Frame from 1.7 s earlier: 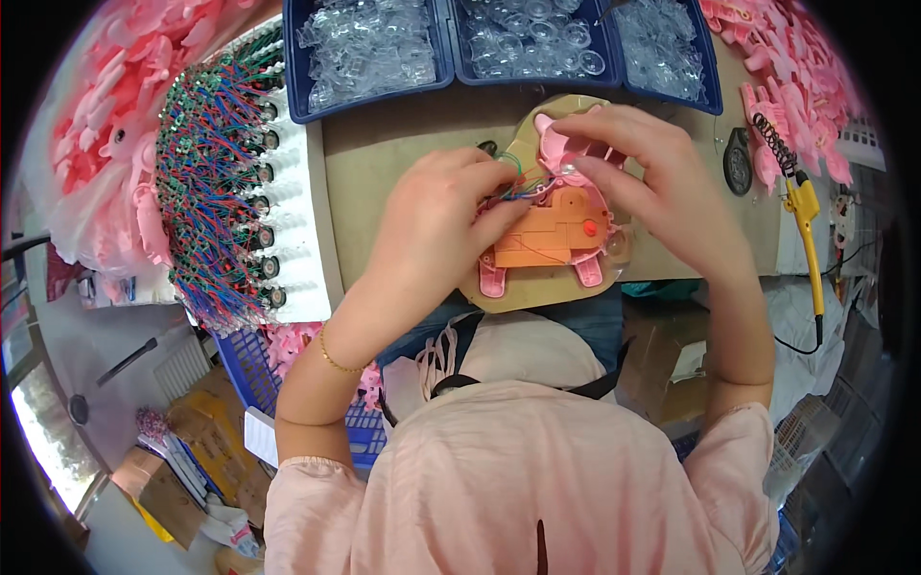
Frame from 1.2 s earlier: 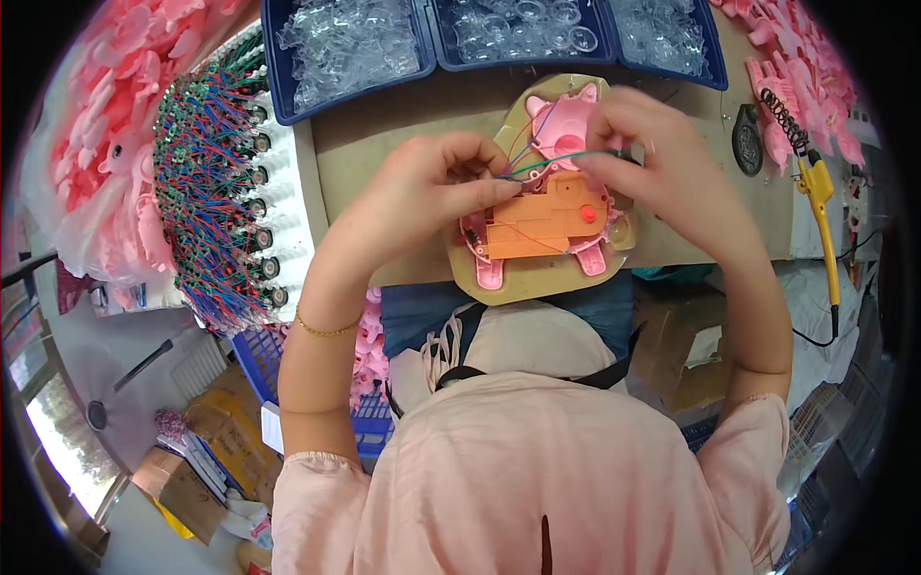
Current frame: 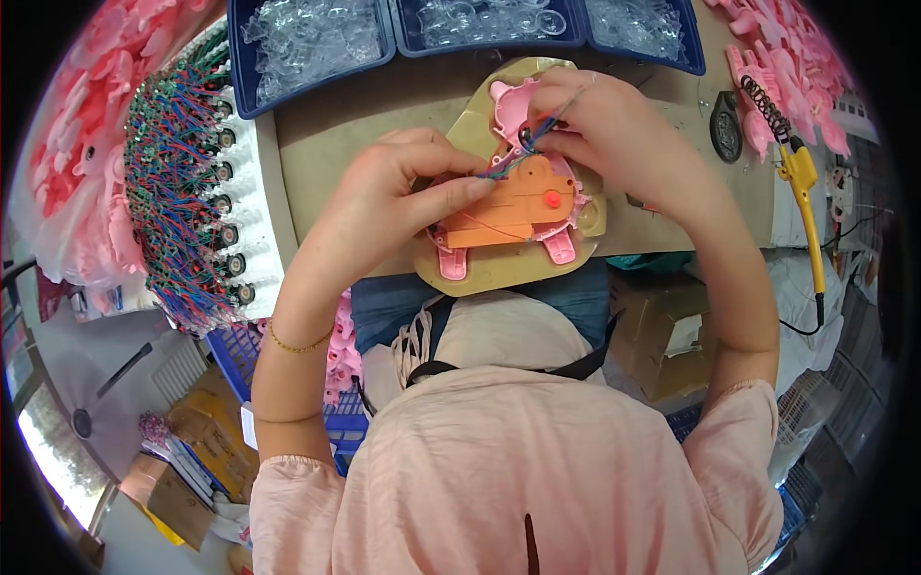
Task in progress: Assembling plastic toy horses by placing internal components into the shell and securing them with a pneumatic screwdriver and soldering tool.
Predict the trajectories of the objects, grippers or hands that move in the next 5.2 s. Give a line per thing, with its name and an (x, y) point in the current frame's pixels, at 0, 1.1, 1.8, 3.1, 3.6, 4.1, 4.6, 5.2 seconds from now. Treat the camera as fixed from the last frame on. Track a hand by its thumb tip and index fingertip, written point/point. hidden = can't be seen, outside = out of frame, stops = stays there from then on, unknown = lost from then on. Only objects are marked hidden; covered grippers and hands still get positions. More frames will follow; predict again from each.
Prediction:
left hand: (482, 194)/(480, 175) (491, 261)/(493, 210) (501, 251)/(517, 221) (509, 272)/(534, 235) (511, 269)/(537, 235) (512, 269)/(538, 232) (516, 277)/(532, 244) unknown
right hand: (548, 137)/(540, 115) (610, 225)/(603, 172) (600, 225)/(603, 213) (591, 199)/(589, 178) (583, 194)/(586, 178) (587, 202)/(584, 187) (590, 200)/(594, 190) (548, 41)/(554, 25)

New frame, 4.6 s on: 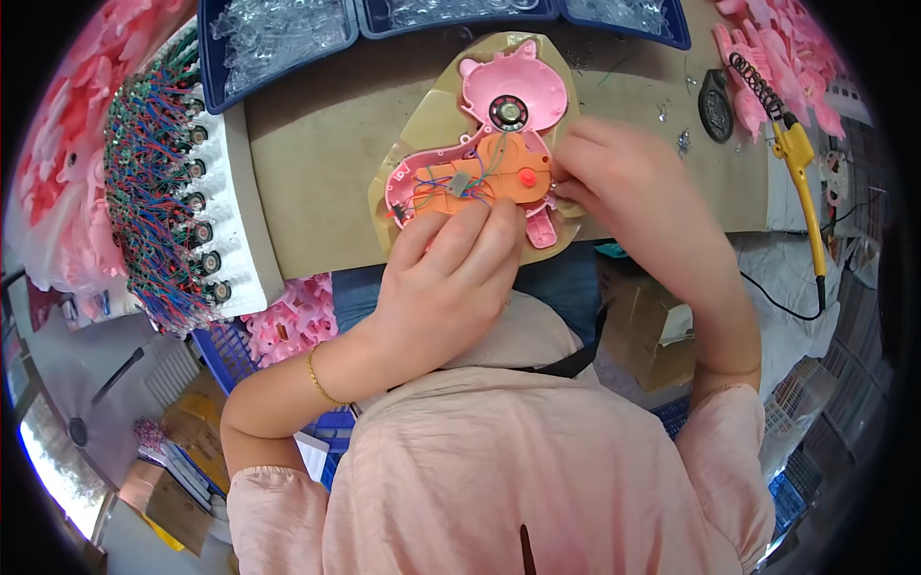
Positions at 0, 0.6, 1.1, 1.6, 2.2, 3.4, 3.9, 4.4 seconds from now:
pink horse shell half with eye: hidden hidden hidden hidden (272, 142) (311, 156) (409, 161) (428, 165)
small speaker with wires and circuit board: (507, 112) (510, 111) (510, 111) (510, 111) (510, 111) (502, 111) (494, 210) hidden
clear round plastic cap: hidden hidden hidden (635, 80) (582, 206) (558, 185) hidden hidden
right hand: (568, 179)/(571, 167) (519, 18)/(525, 2) (530, 28)/(546, 20) (648, 78)/(623, 52) (580, 230)/(588, 185) (552, 250)/(534, 243) (510, 214)/(498, 204) (470, 209)/(477, 188)

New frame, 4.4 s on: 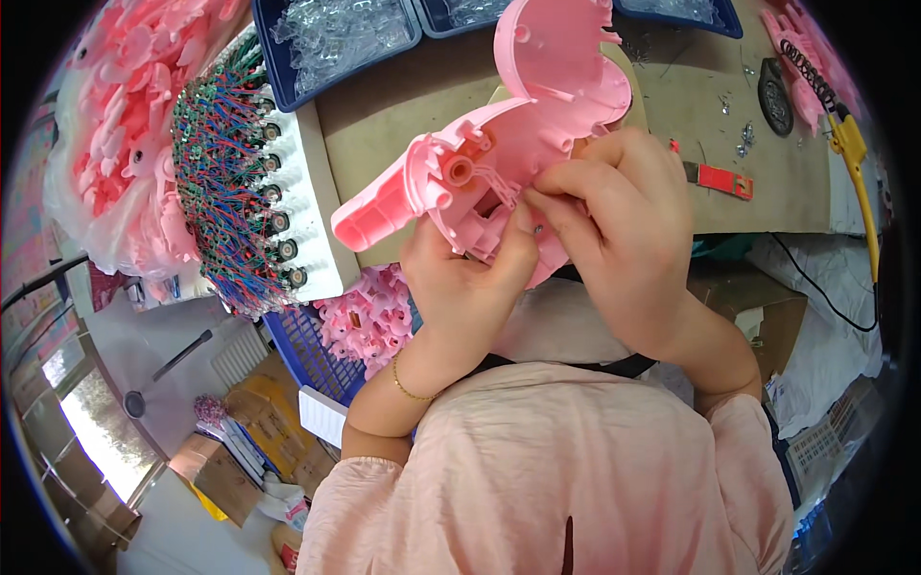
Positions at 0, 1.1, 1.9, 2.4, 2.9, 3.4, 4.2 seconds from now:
pink horse shell half with eye: (504, 158) (653, 220) (634, 127) (599, 152) (604, 153) (584, 148) (572, 147)
left hand: (523, 212)/(495, 184) (571, 210)/(608, 150) (553, 257)/(584, 214) (497, 321)/(512, 280) (474, 248)/(474, 202) (545, 212)/(473, 67) (544, 226)/(576, 134)
right hand: (545, 200)/(550, 180) (600, 212)/(548, 125) (588, 172)/(567, 118) (615, 208)/(523, 130) (616, 213)/(522, 138) (597, 213)/(515, 140) (627, 130)/(623, 125)

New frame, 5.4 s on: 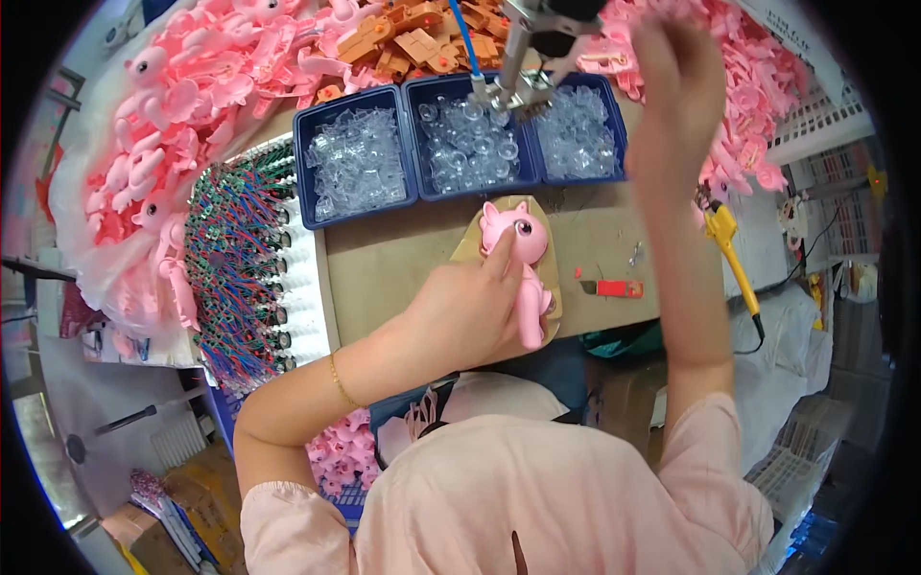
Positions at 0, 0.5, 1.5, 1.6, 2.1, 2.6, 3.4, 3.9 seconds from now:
black pneumatic screwdriver: (547, 29) (608, 79) (679, 177) (680, 191) (652, 184) (655, 357) (639, 130) (650, 156)
left hand: (520, 314)/(512, 267) (536, 298)/(518, 239) (494, 292)/(514, 235) (491, 291)/(511, 233) (504, 282)/(509, 241) (503, 270)/(517, 236) (367, 143)/(367, 145) (343, 104)/(352, 124)
right hand: (603, 47)/(593, 44) outside unknown

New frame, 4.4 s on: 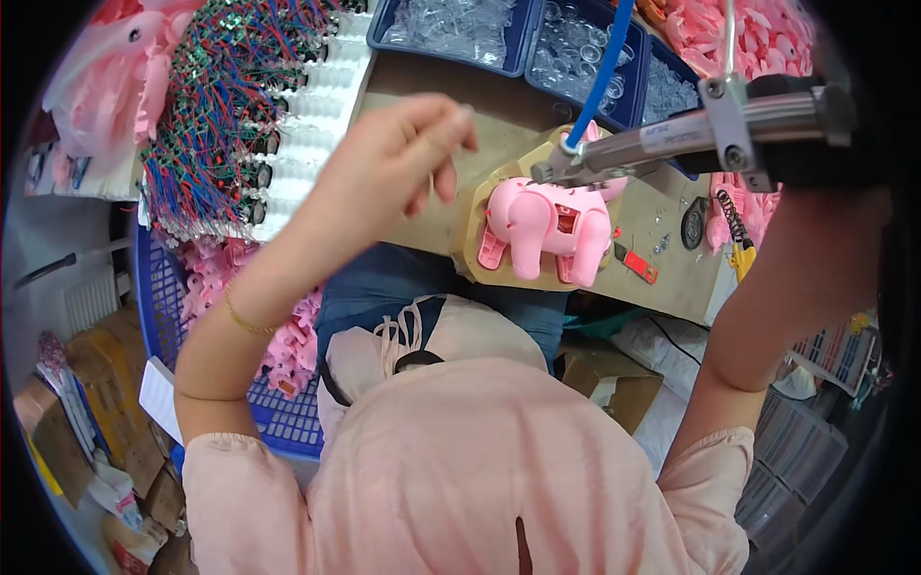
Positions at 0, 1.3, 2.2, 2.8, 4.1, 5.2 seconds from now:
pink horse shell half (inner base): (491, 252) (491, 252) hidden hidden hidden (484, 228)
pink horse shell half with eye: (561, 208) (561, 208) (561, 208) (561, 208) (561, 208) (566, 234)
black pneumatic screwdriver: (784, 129) (729, 197) hidden hidden (750, 51) (750, 51)
small clear plastic insert: (466, 115) hidden hidden (538, 225) hidden hidden
left hand: (462, 123)/(464, 158) (473, 317)/(489, 299) (509, 264)/(536, 183) (524, 255)/(535, 217) (498, 257)/(517, 213) (501, 267)/(512, 198)

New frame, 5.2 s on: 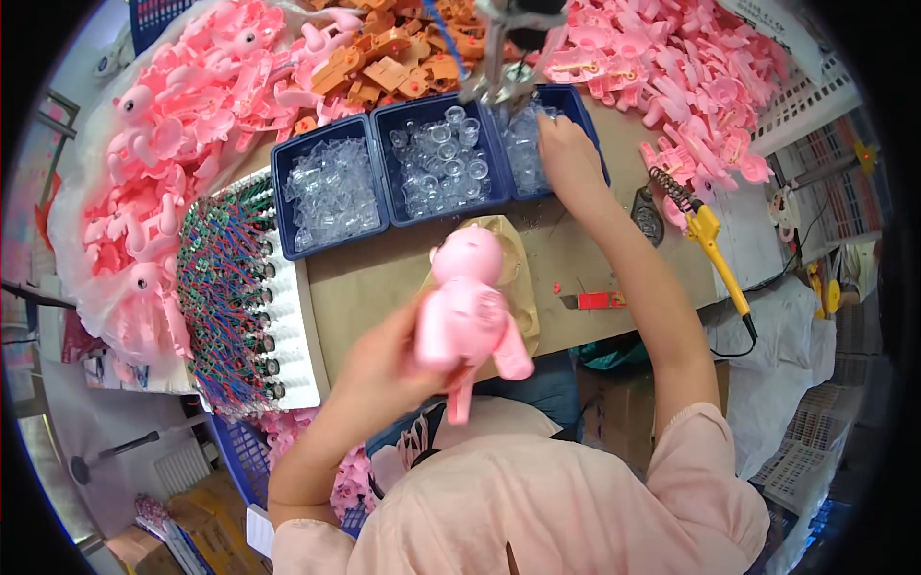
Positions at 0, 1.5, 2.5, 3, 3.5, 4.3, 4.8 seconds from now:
pink horse shell half (inner base): (443, 333) (418, 341) (430, 367) (452, 414) (409, 407) hidden hidden
pink horse shell half with eye: (486, 309) (352, 327) (395, 329) (468, 447) (439, 443) hidden hidden
clear round plastic cap: hidden (342, 333) (352, 363) (434, 475) hidden hidden hidden
small clear plastic insert: (550, 115) (479, 373) hidden hidden hidden hidden hidden
left hand: (448, 363)/(437, 305) (377, 375)/(399, 328) (465, 449)/(432, 364) (451, 424)/(433, 378) (397, 433)/(440, 371) (321, 473)/(324, 450) (340, 92)/(331, 67)
right hand: (543, 139)/(545, 120) (481, 376)/(459, 344) (428, 440)/(425, 351) (562, 379)/(482, 351) (492, 416)/(441, 293) (565, 133)/(560, 137) (565, 74)/(556, 53)

